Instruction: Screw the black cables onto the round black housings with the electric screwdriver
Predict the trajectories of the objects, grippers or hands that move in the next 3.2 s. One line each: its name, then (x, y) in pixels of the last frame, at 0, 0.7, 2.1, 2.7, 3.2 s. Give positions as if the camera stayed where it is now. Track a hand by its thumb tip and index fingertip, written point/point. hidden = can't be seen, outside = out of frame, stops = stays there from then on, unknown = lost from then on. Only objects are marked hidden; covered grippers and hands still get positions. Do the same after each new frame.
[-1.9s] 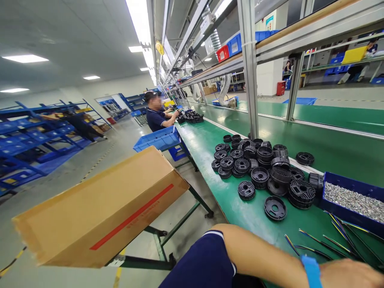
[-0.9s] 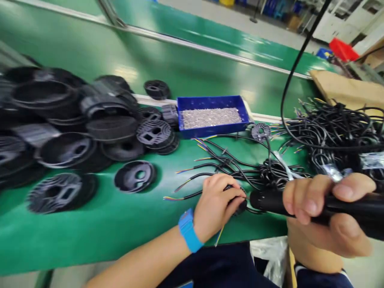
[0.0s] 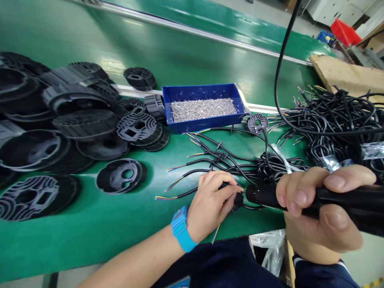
black electric screwdriver: (318, 202) (320, 185) (272, 195) (272, 201) (274, 203)
round black housing: (233, 197) (232, 197) (237, 190) stops
black cable with coloured wire ends: (254, 208) (254, 208) (256, 202) stops
left hand: (234, 190)/(243, 191) (230, 190)/(243, 193) (238, 195)/(238, 181) stops
right hand: (324, 210)/(340, 190) (314, 182)/(324, 167) (266, 195)/(284, 162) (262, 194)/(278, 176) (264, 197)/(278, 181)

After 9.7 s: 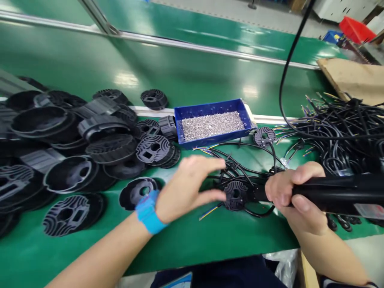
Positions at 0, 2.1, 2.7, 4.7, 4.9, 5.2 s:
black electric screwdriver: (324, 193) (273, 205) (265, 198) hidden hidden (241, 216)
black cable with coloured wire ends: (259, 214) (250, 215) (247, 212) (240, 215) stops
left hand: (225, 192)/(223, 165) (231, 197)/(226, 185) (228, 199)/(227, 190) (233, 207)/(227, 215) (233, 208)/(229, 212) (232, 210)/(230, 211)
right hand: (295, 197)/(299, 182) (281, 210)/(294, 205) (266, 203)/(279, 185) unknown

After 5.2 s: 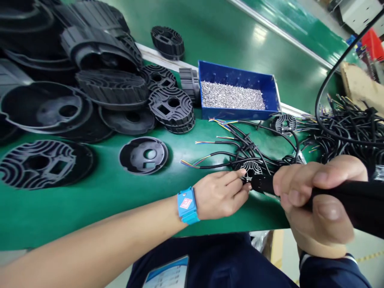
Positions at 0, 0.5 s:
black electric screwdriver: (318, 193) (344, 176)
left hand: (247, 190)/(243, 191) (252, 193)/(238, 181)
right hand: (311, 197)/(325, 184) outside

